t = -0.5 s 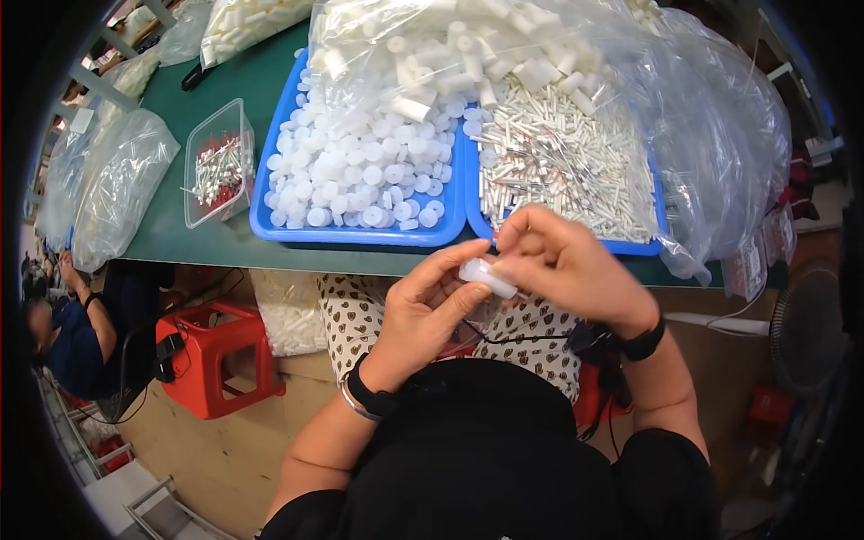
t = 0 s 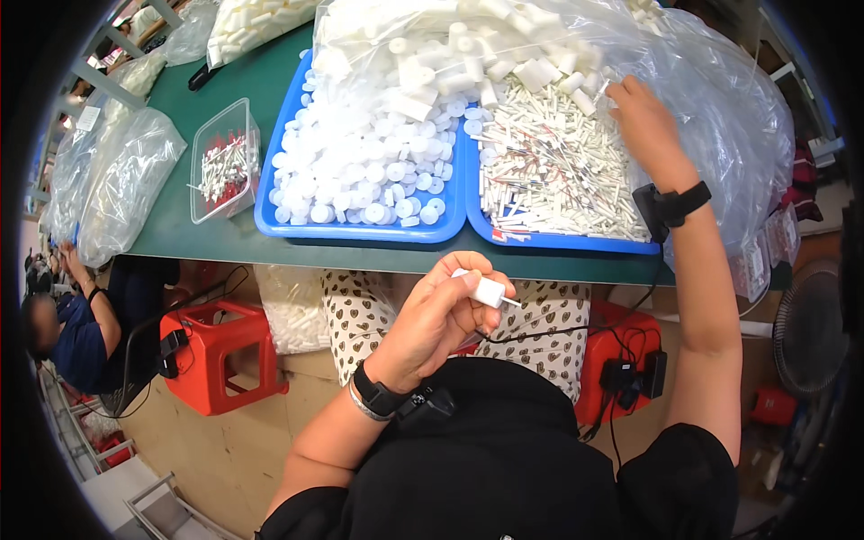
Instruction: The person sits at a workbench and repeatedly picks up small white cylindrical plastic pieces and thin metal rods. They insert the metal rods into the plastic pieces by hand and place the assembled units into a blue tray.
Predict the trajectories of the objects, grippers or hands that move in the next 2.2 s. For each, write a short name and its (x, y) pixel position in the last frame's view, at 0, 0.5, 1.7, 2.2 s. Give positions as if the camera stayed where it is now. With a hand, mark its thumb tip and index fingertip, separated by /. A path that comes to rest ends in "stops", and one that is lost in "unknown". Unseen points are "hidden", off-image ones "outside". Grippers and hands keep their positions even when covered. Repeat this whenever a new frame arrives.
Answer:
white cylindrical plastic piece with thin rod: (487, 290) (466, 266) (471, 283) (465, 300)
left hand: (468, 263)/(481, 270) (449, 253)/(459, 249) (444, 263)/(485, 242) (446, 279)/(470, 253)
right hand: (619, 109)/(613, 94) (518, 286)/(514, 257) (472, 295)/(473, 271) (462, 308)/(463, 288)

